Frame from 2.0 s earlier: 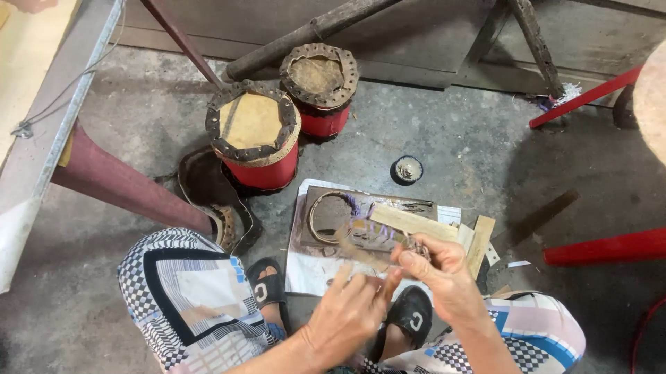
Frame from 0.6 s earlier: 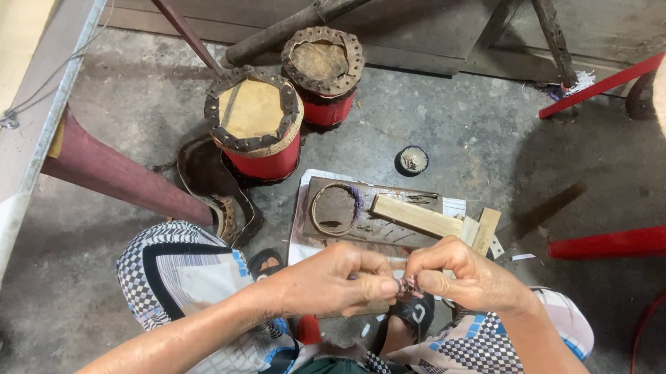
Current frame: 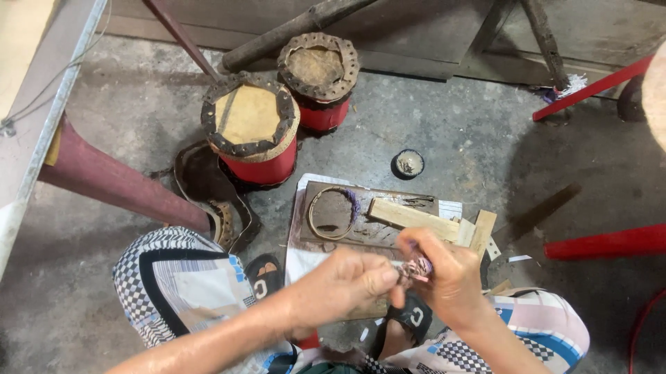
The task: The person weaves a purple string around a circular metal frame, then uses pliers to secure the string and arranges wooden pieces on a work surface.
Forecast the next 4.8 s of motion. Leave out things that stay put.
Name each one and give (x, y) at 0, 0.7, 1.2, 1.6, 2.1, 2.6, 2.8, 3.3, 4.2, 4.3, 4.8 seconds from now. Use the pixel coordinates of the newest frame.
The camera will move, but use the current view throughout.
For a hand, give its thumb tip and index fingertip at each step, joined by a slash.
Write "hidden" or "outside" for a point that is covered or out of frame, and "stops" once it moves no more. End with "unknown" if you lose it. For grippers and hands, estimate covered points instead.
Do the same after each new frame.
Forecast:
large bamboo hoop wrapped with purple string: (414, 270) (340, 230) (339, 212) (349, 221) (393, 265) (394, 265) (396, 270) (391, 292) (355, 227) (351, 224) (367, 223)
left hand: (397, 274)/(395, 306) (377, 275)/(355, 257) (372, 255)/(365, 249) (377, 256)/(379, 240) (377, 277)/(400, 275) (373, 273)/(383, 282) (383, 284)/(396, 289) (384, 302)/(378, 288) (390, 276)/(390, 241) (389, 266)/(387, 232) (401, 259)/(391, 218)
right hand: (390, 251)/(401, 248) (428, 200)/(417, 194) (456, 211)/(449, 218) (453, 288)/(439, 297) (388, 333)/(378, 330) (414, 296)/(418, 214) (376, 291)/(370, 238) (415, 288)/(381, 214) (406, 212)/(394, 223) (420, 223)/(408, 239) (461, 288)/(439, 295)

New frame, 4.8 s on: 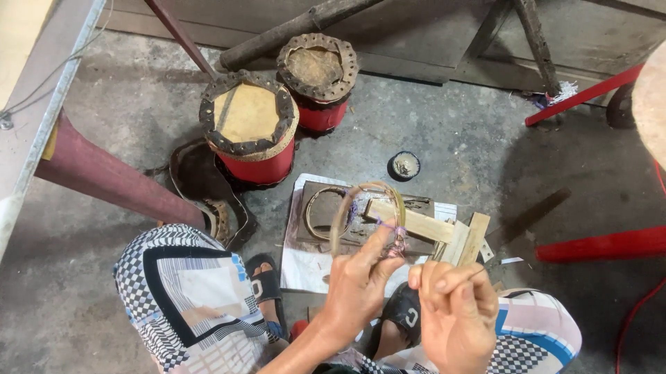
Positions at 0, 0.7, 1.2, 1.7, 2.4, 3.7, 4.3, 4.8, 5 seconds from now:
large bamboo hoop wrapped with purple string: (367, 224) (386, 228) (360, 224) (361, 227) (361, 236) (388, 302) (382, 300) (389, 287) (371, 292)
left hand: (401, 261)/(391, 220) (408, 264)/(426, 247) (378, 236)/(386, 231) (360, 225)/(371, 220) (357, 232)/(367, 236) (374, 267)/(392, 311) (360, 264)/(375, 296) (351, 274)/(344, 312) (342, 229)/(376, 271)
right hand: (461, 289)/(440, 296) (471, 330)/(447, 325) (424, 312)/(403, 307) (415, 276)/(396, 279) (389, 257)/(398, 245) (432, 271)/(417, 258) (429, 255)/(417, 247) (429, 254)/(426, 241) (409, 258)/(406, 248)

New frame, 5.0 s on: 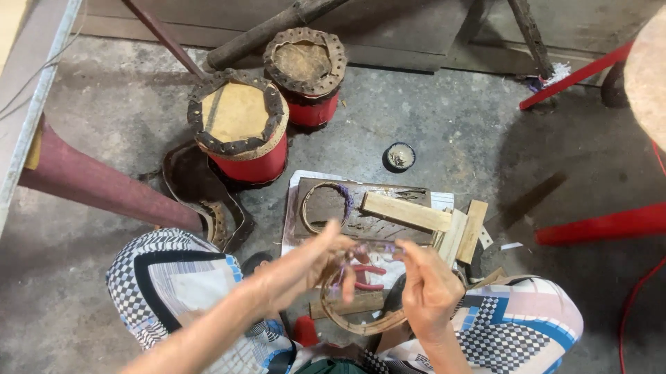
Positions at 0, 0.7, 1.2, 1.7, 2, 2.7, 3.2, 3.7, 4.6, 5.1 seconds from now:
large bamboo hoop wrapped with purple string: (369, 288) (356, 248) (362, 254) (361, 234) (341, 227) (351, 243) (343, 222) (348, 223) (380, 281) (362, 250)
left hand: (337, 226)/(373, 266) (350, 209)/(349, 229) (364, 225)/(363, 246) (357, 228)/(357, 230) (363, 236)/(359, 231) (366, 277)/(373, 288) (349, 232)/(348, 215) (348, 225)/(349, 214) (380, 281)/(389, 270) (355, 231)/(365, 227)
right hand: (406, 252)/(403, 242) (382, 268)/(376, 252) (354, 244)/(391, 206) (367, 257)/(355, 248) (381, 257)/(375, 249) (382, 271)/(390, 263) (441, 226)/(424, 227) (340, 258)/(348, 233) (396, 270)/(393, 271) (402, 227)/(380, 220)

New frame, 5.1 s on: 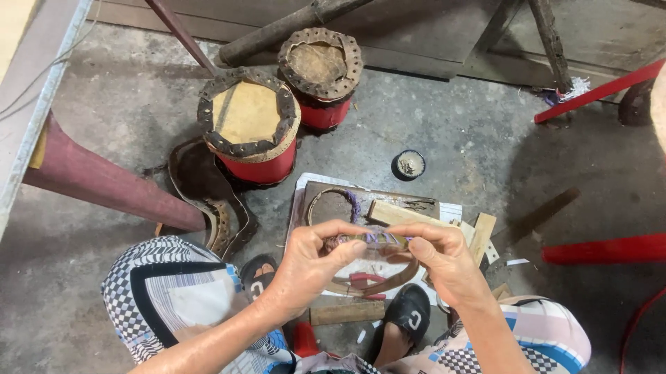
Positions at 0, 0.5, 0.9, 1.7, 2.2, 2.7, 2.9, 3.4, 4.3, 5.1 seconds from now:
large bamboo hoop wrapped with purple string: (369, 262) (365, 268) (372, 276) (369, 268) (373, 263) (395, 276) (404, 272) (373, 243) (375, 237) (378, 246)
left hand: (363, 243)/(373, 238) (357, 238)/(365, 232) (359, 233)/(363, 229) (361, 241)/(369, 232) (375, 249)/(386, 242) (367, 261)/(369, 300) (380, 269)/(367, 308) (323, 199)/(339, 241) (333, 191)/(339, 234) (343, 195)/(355, 242)
right hand: (411, 239)/(388, 230) (405, 252)/(389, 218) (393, 238)/(399, 244) (406, 262)/(426, 243) (413, 242)/(409, 237) (436, 238)/(432, 240) (444, 229)/(439, 235) (445, 225)/(422, 201) (445, 218)/(402, 211) (423, 222)/(403, 231)

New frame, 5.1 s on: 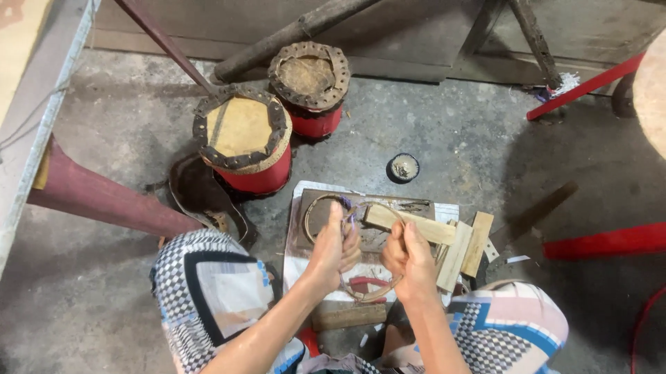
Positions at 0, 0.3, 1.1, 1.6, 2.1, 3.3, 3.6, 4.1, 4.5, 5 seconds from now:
large bamboo hoop wrapped with purple string: (370, 251) (381, 251) (401, 238) (389, 249) (360, 224) (331, 221) (332, 222) (367, 225) (392, 262) (407, 278)
left hand: (334, 204)/(347, 249) (343, 207)/(355, 250) (343, 197)/(379, 212) (364, 218)/(378, 241) (335, 220)/(331, 208) (310, 221)/(307, 212) (309, 221)/(307, 212) (343, 243)/(341, 223) (364, 270)/(366, 252) (373, 280)/(374, 264)
right hand: (415, 226)/(395, 235) (421, 223)/(404, 234) (447, 221)/(436, 205) (409, 219)/(406, 223) (387, 211)/(387, 212) (352, 217)/(354, 210) (353, 218)/(355, 211) (408, 221)/(410, 198) (404, 270)/(423, 233) (462, 273)/(443, 235)

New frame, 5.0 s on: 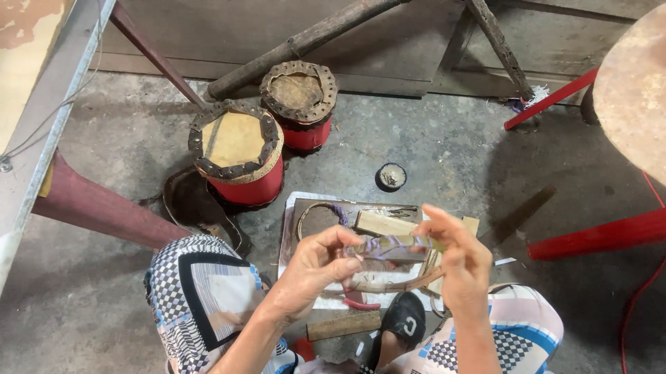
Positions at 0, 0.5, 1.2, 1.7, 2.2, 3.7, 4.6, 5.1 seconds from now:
large bamboo hoop wrapped with purple string: (393, 262) (402, 267) (423, 287) (388, 255) (388, 262) (385, 240) (372, 251) (361, 238)
left hand: (362, 265)/(363, 252) (358, 253)/(374, 292) (391, 295)/(395, 321) (343, 243)/(354, 268) (392, 272)/(388, 244) (358, 251)/(360, 259) (392, 275)/(391, 263) (389, 282)/(393, 266)
right hand: (441, 253)/(424, 223) (468, 238)/(440, 250) (468, 264)/(450, 279) (453, 240)/(411, 229) (431, 268)/(406, 270) (423, 261)/(405, 266) (420, 286)/(398, 284) (415, 279)/(408, 266)

